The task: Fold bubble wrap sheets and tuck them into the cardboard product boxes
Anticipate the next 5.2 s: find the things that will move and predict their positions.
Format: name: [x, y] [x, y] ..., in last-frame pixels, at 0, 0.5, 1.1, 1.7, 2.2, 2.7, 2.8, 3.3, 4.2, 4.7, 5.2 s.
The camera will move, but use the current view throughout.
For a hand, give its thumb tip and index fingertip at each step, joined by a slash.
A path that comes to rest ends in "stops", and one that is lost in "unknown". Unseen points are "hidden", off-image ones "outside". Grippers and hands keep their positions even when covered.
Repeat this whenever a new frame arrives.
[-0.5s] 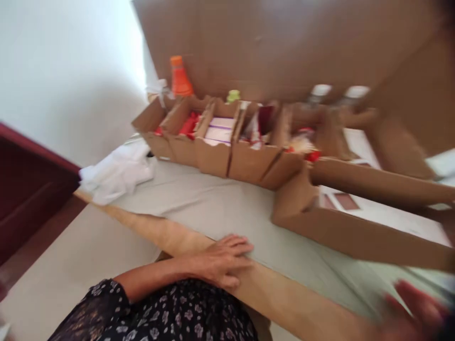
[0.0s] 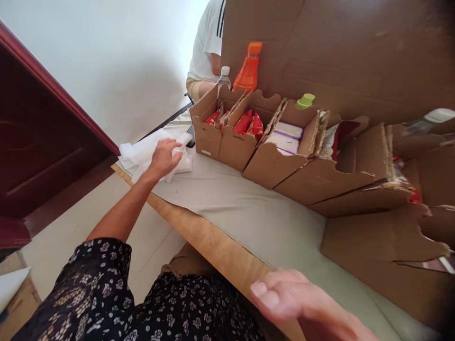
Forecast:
bubble wrap strip: [174, 144] [180, 122] [261, 241] [227, 295] [268, 283] [272, 258] [270, 257] [266, 252] [270, 257] [279, 262] [282, 278]
left hand: [183, 155]/[186, 149] [177, 130]/[174, 119] [252, 246]/[252, 220] [250, 245]/[254, 250] [247, 213]/[241, 206] [218, 229]/[213, 221] [212, 220]/[207, 208] [223, 235]/[227, 217] [231, 243]/[234, 236] [242, 236]/[252, 230] [244, 236]/[256, 226]

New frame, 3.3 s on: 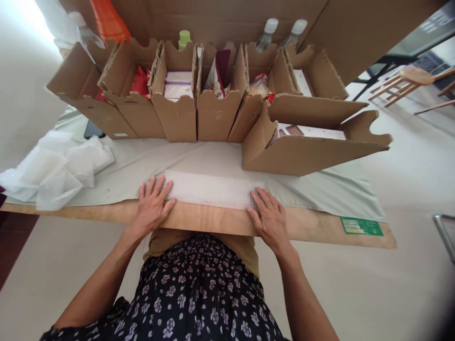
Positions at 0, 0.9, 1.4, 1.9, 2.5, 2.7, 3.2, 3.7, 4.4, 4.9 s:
bubble wrap strip: [212, 190] [214, 191] [221, 191] [223, 200] [216, 204] [219, 207] [218, 199] [215, 182] stops
left hand: [173, 198]/[172, 183] [180, 200]/[182, 193] [186, 189]/[194, 180] [188, 188]/[194, 176] [183, 193]/[183, 188] [176, 187]/[177, 189] [209, 199]/[223, 193] [199, 211]/[202, 206] [206, 219]/[211, 211] [208, 211]/[210, 202]
right hand: [247, 206]/[248, 192] [257, 199]/[252, 189] [261, 191]/[257, 194] [270, 209]/[266, 204] [252, 196]/[252, 192] [256, 203]/[256, 205] [230, 236]/[230, 215] [240, 222]/[234, 206] [226, 217]/[214, 212] [223, 213]/[215, 208]

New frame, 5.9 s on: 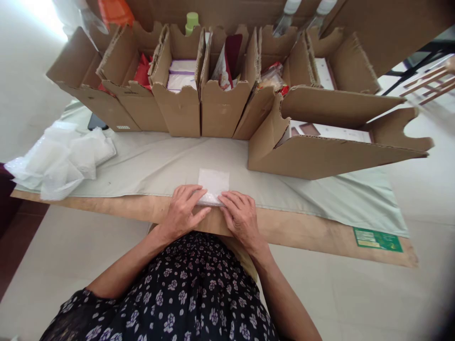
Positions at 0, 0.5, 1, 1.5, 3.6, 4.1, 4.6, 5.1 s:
brown cardboard holder box: [329, 137] [329, 137] [329, 137] [329, 137] [329, 137] outside [399, 125] [378, 169]
bubble wrap strip: [213, 189] [206, 186] [211, 196] [242, 227] [290, 136] [288, 118] [261, 146] hidden
left hand: [206, 203]/[209, 191] [198, 185]/[199, 179] [208, 199]/[204, 193] [242, 236]/[250, 228] [266, 179]/[265, 143] [306, 182]/[302, 110] [283, 210]/[269, 143] [339, 254]/[369, 203]
right hand: [223, 207]/[215, 199] [216, 191]/[214, 182] [217, 203]/[213, 198] [251, 232]/[246, 220] outside unknown

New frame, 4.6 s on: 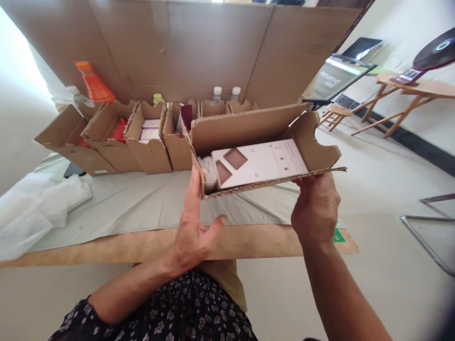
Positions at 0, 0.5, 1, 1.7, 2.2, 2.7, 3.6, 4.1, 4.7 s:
brown cardboard holder box: [262, 154] [290, 178] [295, 176] [283, 137] [278, 132] stops
brown cardboard holder box: [242, 107] [242, 107] [242, 107] [242, 107] [248, 131] [291, 206] [209, 158] [210, 159] [215, 162]
white carton with brown squares: [245, 126] [245, 126] [245, 126] [245, 126] [245, 125] [289, 198] [210, 160] [206, 159] [215, 160]
left hand: [222, 215]/[200, 171] [285, 249]/[286, 203] [258, 211]/[253, 180] [250, 202]/[253, 179] [204, 219]/[211, 206] [217, 215]/[216, 187] [185, 192]/[172, 171] [187, 184]/[178, 162] [192, 185]/[185, 160]
right hand: [311, 174]/[296, 164] [345, 147]/[310, 148] [284, 209]/[290, 196] [276, 161]/[281, 150] [251, 145]/[248, 140] [334, 266]/[378, 243] [230, 183]/[234, 181] [216, 160]/[206, 149] [221, 166]/[213, 153]

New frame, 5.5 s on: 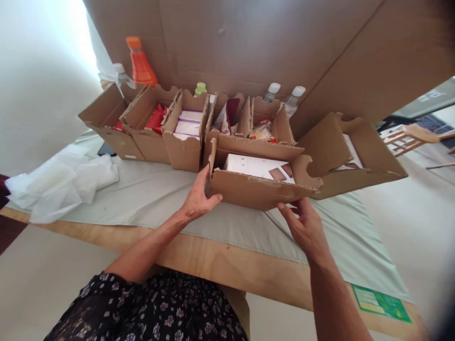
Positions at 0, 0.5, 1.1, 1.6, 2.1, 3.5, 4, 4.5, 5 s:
bubble wrap strip: hidden hidden [54, 180] outside [212, 246] [181, 239] [178, 225] [178, 228] [177, 231]
left hand: [219, 196]/[212, 166] [139, 195]/[141, 182] [50, 175]/[50, 176] outside [187, 258]/[192, 241] [174, 201]/[184, 189] [181, 200]/[189, 190] [184, 201]/[192, 188] [190, 225]/[197, 206]
right hand: [276, 202]/[282, 197] [259, 227]/[265, 212] [262, 226]/[270, 208] [227, 238]/[230, 221] [232, 244]/[233, 236] [209, 267]/[207, 257] [176, 289]/[169, 274] [195, 286]/[178, 264] [194, 281]/[176, 263]

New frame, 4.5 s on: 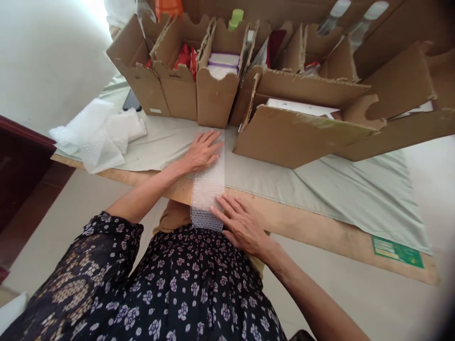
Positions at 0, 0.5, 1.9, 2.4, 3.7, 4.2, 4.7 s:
bubble wrap strip: [209, 180] [208, 183] [210, 161] [209, 162] [212, 163] [212, 168] [211, 171]
left hand: [214, 157]/[221, 146] [221, 179]/[227, 162] [201, 186]/[203, 175] [197, 190]/[201, 182] [199, 178]/[201, 170] [201, 187]/[207, 181] [204, 183]/[206, 174]
right hand: [226, 226]/[211, 208] [224, 223]/[209, 208] [217, 168]/[208, 168] [219, 161]/[214, 158] [226, 182]/[224, 169] [219, 185]/[212, 181] [221, 184]/[214, 177]

